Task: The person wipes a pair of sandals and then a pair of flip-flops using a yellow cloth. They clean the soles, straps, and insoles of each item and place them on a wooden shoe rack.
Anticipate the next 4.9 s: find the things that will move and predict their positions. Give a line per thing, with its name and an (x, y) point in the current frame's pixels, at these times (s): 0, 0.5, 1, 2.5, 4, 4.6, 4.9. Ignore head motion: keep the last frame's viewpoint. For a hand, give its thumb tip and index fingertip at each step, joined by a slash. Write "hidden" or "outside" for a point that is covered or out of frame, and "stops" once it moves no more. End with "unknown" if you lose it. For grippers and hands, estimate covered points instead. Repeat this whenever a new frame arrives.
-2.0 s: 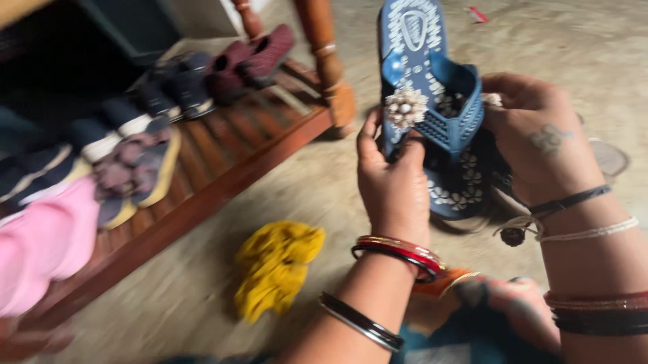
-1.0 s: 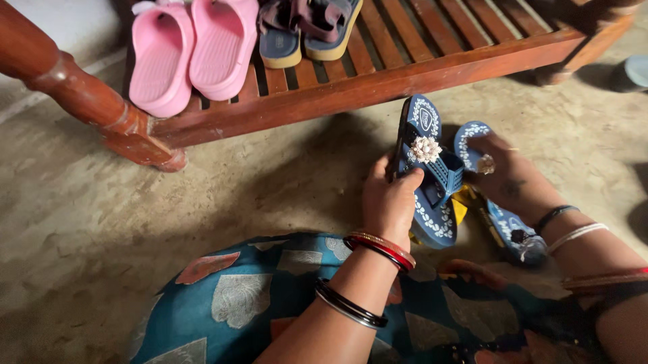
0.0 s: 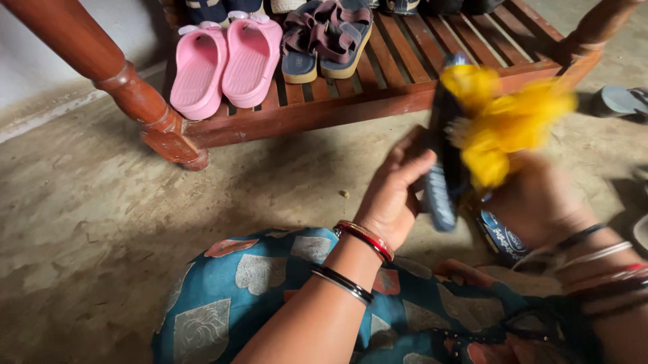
blue floral flip-flop: (446, 147) (453, 147) (413, 157) hidden (457, 154) (421, 139) (424, 131)
yellow cloth: (503, 121) (490, 126) (477, 171) (431, 127) outside (491, 115) (457, 136)
left hand: (428, 158)/(422, 130) (441, 144)/(447, 122) (415, 145)/(403, 146) (448, 177)/(427, 114) (466, 143)/(450, 105) (461, 125)/(414, 94) (443, 108)/(418, 91)
right hand: (507, 145)/(471, 136) (493, 135)/(473, 134) (503, 135)/(493, 130) (431, 181)/(441, 125) (536, 117)/(512, 95) (465, 150)/(456, 114) (457, 150)/(446, 135)

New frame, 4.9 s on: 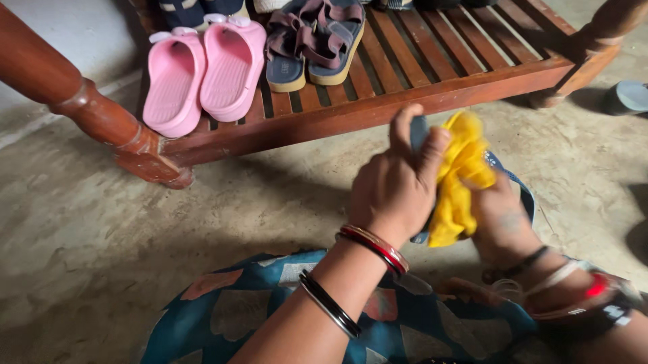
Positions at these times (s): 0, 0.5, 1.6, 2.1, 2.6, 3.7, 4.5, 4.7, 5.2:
blue floral flip-flop: (420, 157) (422, 176) (425, 163) (413, 158) hidden (425, 158) (422, 155) (426, 158) (427, 159)
yellow cloth: (458, 177) (467, 151) (440, 227) (431, 204) (452, 158) (435, 238) (440, 219) (459, 175) (447, 218)
left hand: (440, 135)/(412, 110) (436, 134)/(419, 108) (450, 154)/(401, 99) (437, 148)/(390, 102) (459, 160)/(425, 118) (446, 162)/(409, 112) (447, 161)/(405, 114) (453, 161)/(413, 115) (458, 168)/(406, 117)
right hand: (457, 171)/(444, 152) (483, 153)/(463, 118) (440, 171)/(421, 174) (436, 166)/(417, 161) (474, 146)/(461, 121) (434, 184)/(427, 173) (436, 170)/(437, 144) (466, 150)/(463, 113) (443, 170)/(432, 156)

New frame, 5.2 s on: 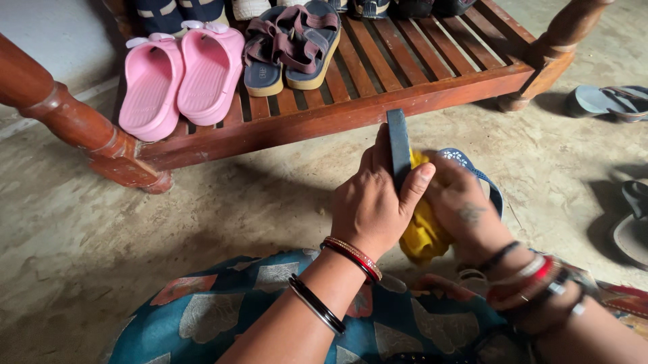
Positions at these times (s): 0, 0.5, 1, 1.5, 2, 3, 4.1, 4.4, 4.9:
blue floral flip-flop: (401, 160) (393, 155) (402, 158) (398, 156) (389, 153) (400, 158) (390, 156) (394, 155) (387, 157)
yellow cloth: (423, 217) (414, 233) (423, 195) (428, 188) (418, 240) (431, 183) (417, 246) (425, 200) (413, 248)
left hand: (429, 167)/(381, 120) (421, 162)/(378, 114) (429, 167)/(386, 118) (429, 165)/(379, 117) (419, 162)/(368, 119) (433, 173)/(378, 125) (423, 165)/(370, 122) (427, 167)/(375, 122) (419, 166)/(368, 124)
right hand: (418, 171)/(408, 158) (410, 188)/(403, 177) (421, 161)/(414, 138) (425, 164)/(422, 129) (408, 196)/(403, 187) (433, 156)/(425, 136) (407, 197)/(402, 184) (424, 160)/(415, 144) (406, 195)/(403, 183)

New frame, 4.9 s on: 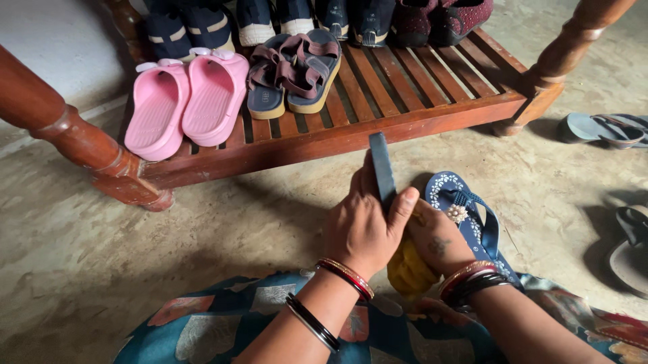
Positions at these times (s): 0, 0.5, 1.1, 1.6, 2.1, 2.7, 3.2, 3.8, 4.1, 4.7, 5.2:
blue floral flip-flop: (385, 180) (388, 178) (386, 180) (360, 163) (577, 82) hidden hidden (387, 142) (430, 178) (436, 169) (391, 157)
yellow cloth: (409, 268) (413, 236) (418, 211) (396, 241) (512, 226) outside outside (388, 229) (447, 212) (438, 220) (383, 218)
left hand: (415, 190)/(366, 148) (415, 189)/(368, 147) (412, 190)/(374, 152) (379, 160)/(362, 157) (479, 149)/(446, 97) unknown
right hand: (402, 216)/(399, 204) (407, 197)/(397, 184) (426, 178)/(411, 160) (379, 246)/(386, 185) (552, 159)/(579, 83) unknown

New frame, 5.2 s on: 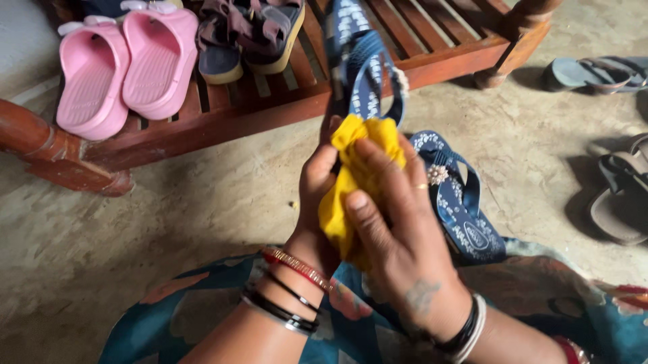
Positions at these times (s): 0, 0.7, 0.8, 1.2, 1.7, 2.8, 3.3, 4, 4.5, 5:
blue floral flip-flop: (362, 106) (355, 109) (363, 111) (407, 130) (439, 143) (363, 114) (383, 117) (393, 128) (443, 156) (440, 153)
yellow cloth: (356, 177) (352, 206) (369, 202) (415, 193) (464, 184) (377, 224) (399, 207) (416, 202) (431, 150) (498, 108)
left hand: (345, 128)/(387, 113) (347, 119)/(354, 88) (357, 131)/(363, 100) (403, 164)/(395, 121) (455, 185)/(428, 128) (355, 139)/(356, 103) (373, 145)/(386, 112) (389, 151)/(389, 122) (436, 222)/(443, 162) (418, 223)/(435, 156)
right hand: (363, 197)/(368, 152) (363, 201)/(367, 151) (380, 188)/(377, 146) (423, 146)/(410, 117) (447, 143)/(436, 114) (392, 184)/(376, 163) (412, 172)/(398, 146) (427, 161)/(412, 136) (437, 143)/(421, 113) (508, 85)/(524, 49)

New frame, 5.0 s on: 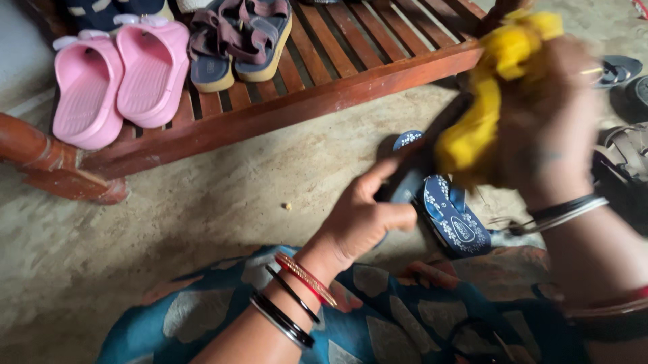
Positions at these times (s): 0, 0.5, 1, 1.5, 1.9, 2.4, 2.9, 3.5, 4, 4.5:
blue floral flip-flop: (430, 147) (424, 145) (449, 144) (424, 153) (353, 114) (371, 97) (342, 108) (395, 98) (452, 116) (385, 92)
yellow cloth: (486, 101) (476, 96) (578, 86) (500, 115) (395, 193) (353, 184) (438, 150) (388, 168) (483, 136) (387, 145)
left hand: (410, 216)/(426, 150) (399, 211)/(415, 143) (373, 203)/(416, 135) (397, 204)/(404, 143) (353, 156)/(345, 117) (341, 137)/(347, 110) (319, 135)/(343, 125) (351, 135)/(405, 134) (420, 159)/(445, 162) (362, 150)/(389, 137)
right hand: (494, 79)/(509, 44) (523, 60)/(504, 53) (628, 47)/(577, 36) (508, 89)/(494, 60) (419, 125)/(387, 129) (325, 249)/(342, 144) (455, 124)/(450, 103) (353, 221)/(381, 152) (499, 82)/(510, 51) (379, 180)/(367, 141)

